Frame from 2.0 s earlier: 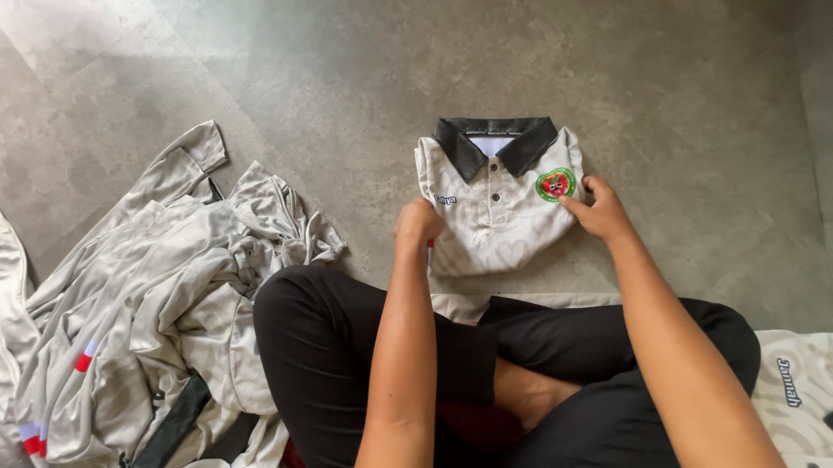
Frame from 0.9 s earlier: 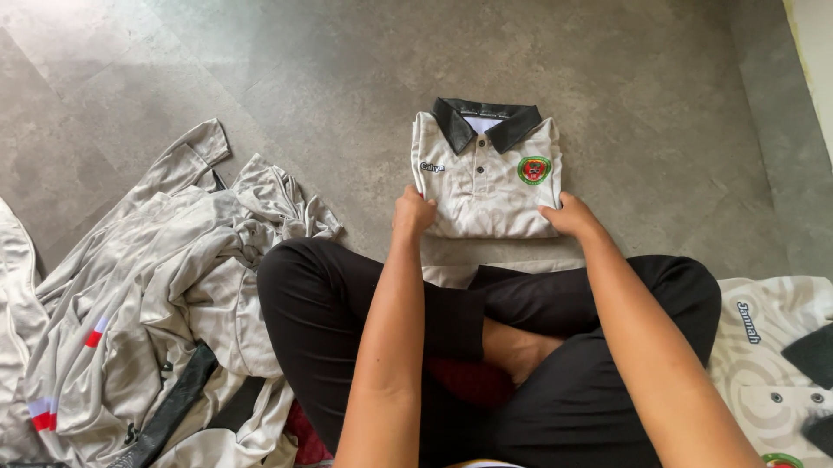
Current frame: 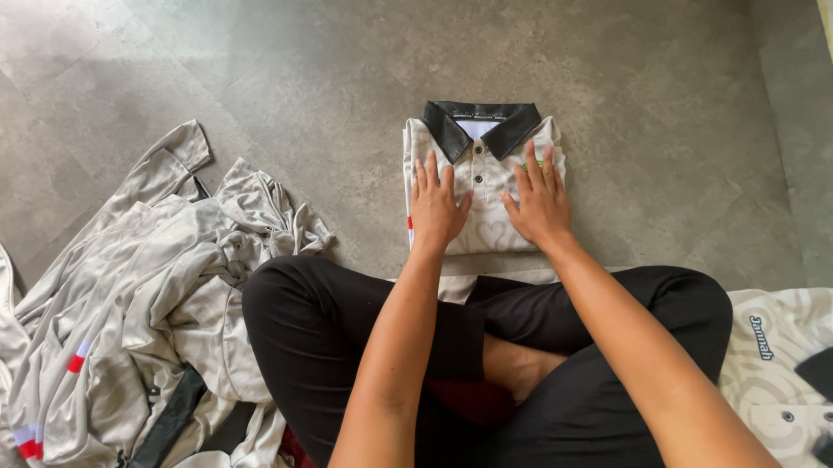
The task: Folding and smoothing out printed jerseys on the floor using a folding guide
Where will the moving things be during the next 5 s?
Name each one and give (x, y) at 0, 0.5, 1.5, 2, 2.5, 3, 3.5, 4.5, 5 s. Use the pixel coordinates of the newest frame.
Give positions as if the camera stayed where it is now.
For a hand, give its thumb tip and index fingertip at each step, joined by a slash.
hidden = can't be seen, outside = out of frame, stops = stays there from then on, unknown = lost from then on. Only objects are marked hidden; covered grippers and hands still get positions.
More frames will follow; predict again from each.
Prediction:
left hand: (470, 195)/(448, 170) (480, 192)/(453, 160) (478, 188)/(454, 159) (478, 187)/(454, 157) (499, 209)/(494, 172) (471, 201)/(455, 174) (507, 221)/(488, 181) stops
right hand: (506, 194)/(518, 167) (503, 182)/(522, 153) (526, 170)/(545, 145) (493, 189)/(516, 157) (495, 191)/(515, 154) (492, 191)/(516, 156) (493, 191)/(515, 157) (552, 177)/(579, 150) (502, 201)/(507, 170)

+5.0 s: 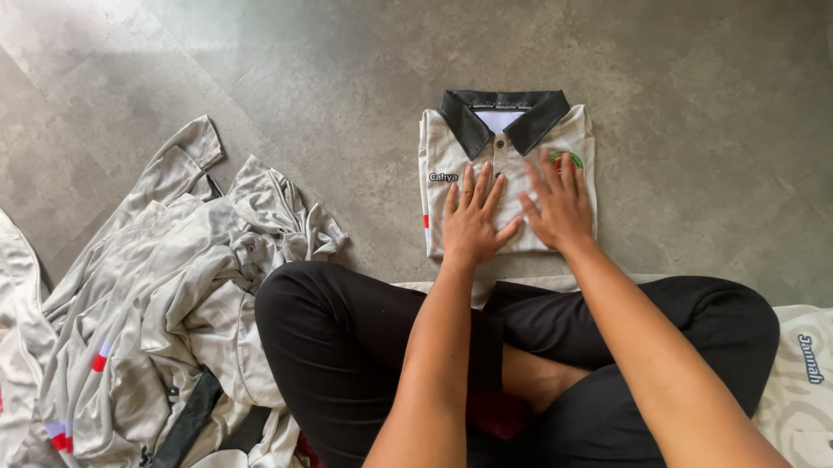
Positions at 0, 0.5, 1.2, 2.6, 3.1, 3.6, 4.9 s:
left hand: (520, 222)/(503, 176) (521, 220)/(504, 175) (436, 197)/(403, 185) (433, 165)/(419, 172) (432, 155)/(416, 155) (430, 154)/(417, 157) (455, 158)/(457, 127)
right hand: (521, 196)/(527, 163) (567, 180)/(590, 155) (568, 203)/(582, 208) (572, 175)/(597, 162) (563, 144)/(577, 132) (552, 136)/(575, 129) (552, 151)/(553, 124)

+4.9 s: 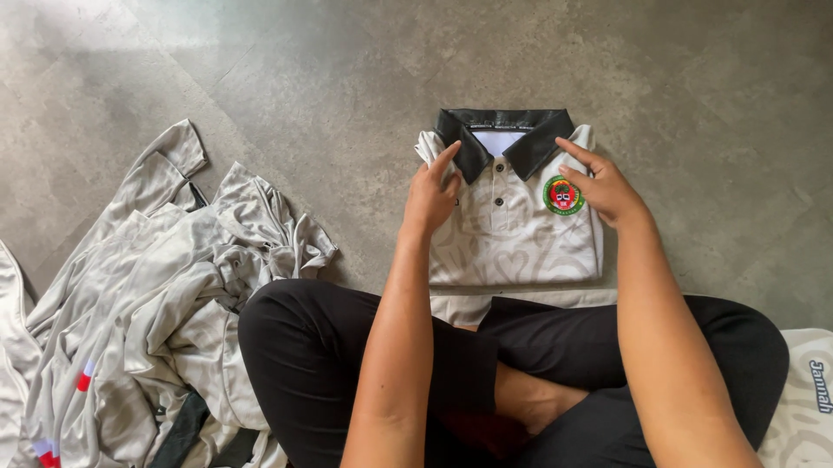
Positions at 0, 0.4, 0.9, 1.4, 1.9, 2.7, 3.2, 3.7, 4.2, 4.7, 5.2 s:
folded grey polo jersey with black collar, printed Cahya: (510, 203) (509, 205) (507, 206) (505, 206) (504, 206) (714, 193) outside outside outside outside outside
left hand: (454, 175)/(456, 142) (463, 175)/(461, 156) (466, 178)/(458, 157) (470, 178)/(463, 164) (471, 179)/(466, 173) (720, 161)/(717, 152) outside outside outside outside/(784, 353) (818, 384)/(794, 349)
right hand: (558, 169)/(560, 139) (541, 171)/(541, 149) (533, 174)/(538, 150) (536, 176)/(537, 151) (541, 174)/(542, 151) (811, 207)/outside outside outside outside outside outside

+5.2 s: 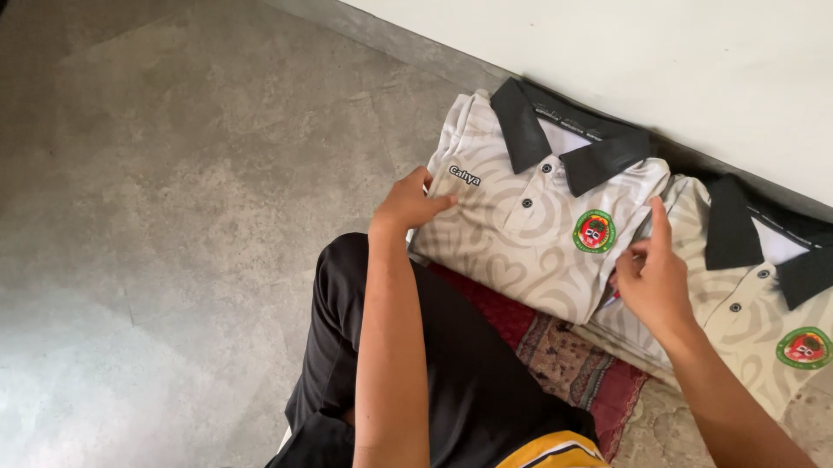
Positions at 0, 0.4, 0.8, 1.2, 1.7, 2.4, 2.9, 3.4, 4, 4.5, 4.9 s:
left hand: (455, 199)/(431, 194) (539, 197)/(514, 135) (550, 207)/(539, 148) (547, 202)/(537, 146) (508, 160)/(489, 119) (482, 157)/(450, 173) (483, 164)/(448, 178) (480, 169)/(440, 158) (495, 166)/(452, 167) (489, 165)/(448, 159) (527, 191)/(494, 138)
right hand: (627, 254)/(657, 199) (556, 212)/(594, 166) (550, 205)/(585, 163) (549, 204)/(583, 164) (550, 201)/(584, 163) (550, 204)/(582, 166) (555, 212)/(586, 173) (742, 249)/(752, 233) (802, 311)/(821, 302) (790, 296)/outside (672, 235)/(732, 184)

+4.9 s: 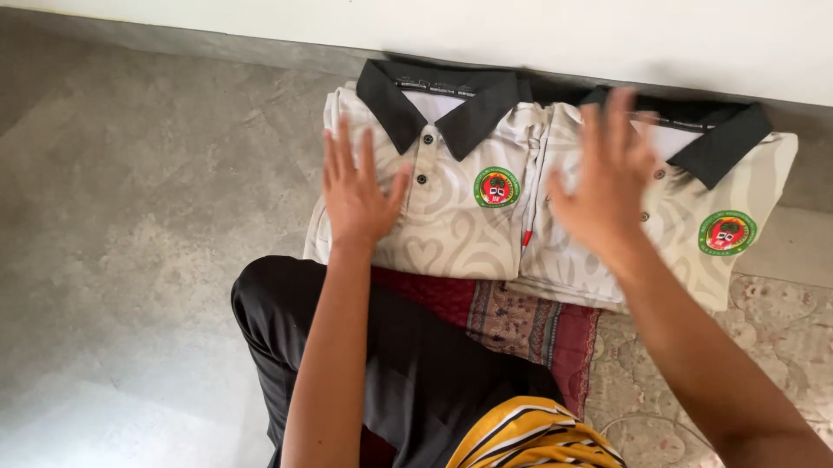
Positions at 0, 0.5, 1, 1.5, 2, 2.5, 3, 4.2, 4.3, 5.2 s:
left hand: (409, 164)/(364, 121) (445, 190)/(424, 137) (442, 200)/(412, 143) (441, 225)/(396, 147) (413, 196)/(387, 148) (184, 299)/(147, 285) outside outside outside outside
right hand: (553, 166)/(590, 98) (441, 181)/(454, 128) (441, 181)/(455, 131) (441, 184)/(455, 131) (440, 181)/(452, 130) (257, 238)/(237, 197) outside outside outside outside

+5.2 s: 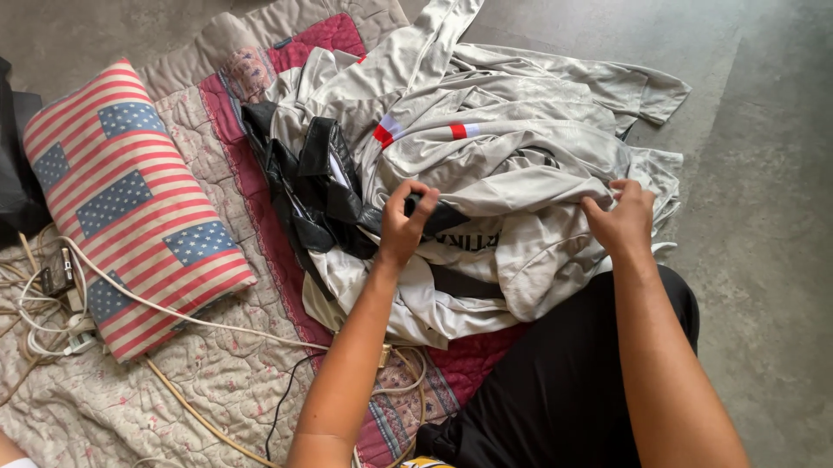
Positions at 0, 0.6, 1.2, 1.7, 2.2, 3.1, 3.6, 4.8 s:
crumpled grey jersey with black lettering: (514, 195) (541, 198) (510, 197) (532, 209) (532, 214) (502, 202) (514, 201) (501, 190)
left hand: (434, 193)/(435, 194) (536, 249)/(527, 223) (446, 181)/(438, 151) (534, 254)/(517, 185) (497, 228)/(498, 224) (416, 193)/(425, 178) (459, 213)/(457, 201) (436, 172)/(434, 174)
right hand: (582, 204)/(614, 188) (625, 168)/(621, 175) (554, 211)/(572, 179) (556, 224)/(548, 205) (600, 176)/(587, 182) (563, 226)/(571, 239) (585, 206)/(598, 210) (535, 231)/(559, 220)

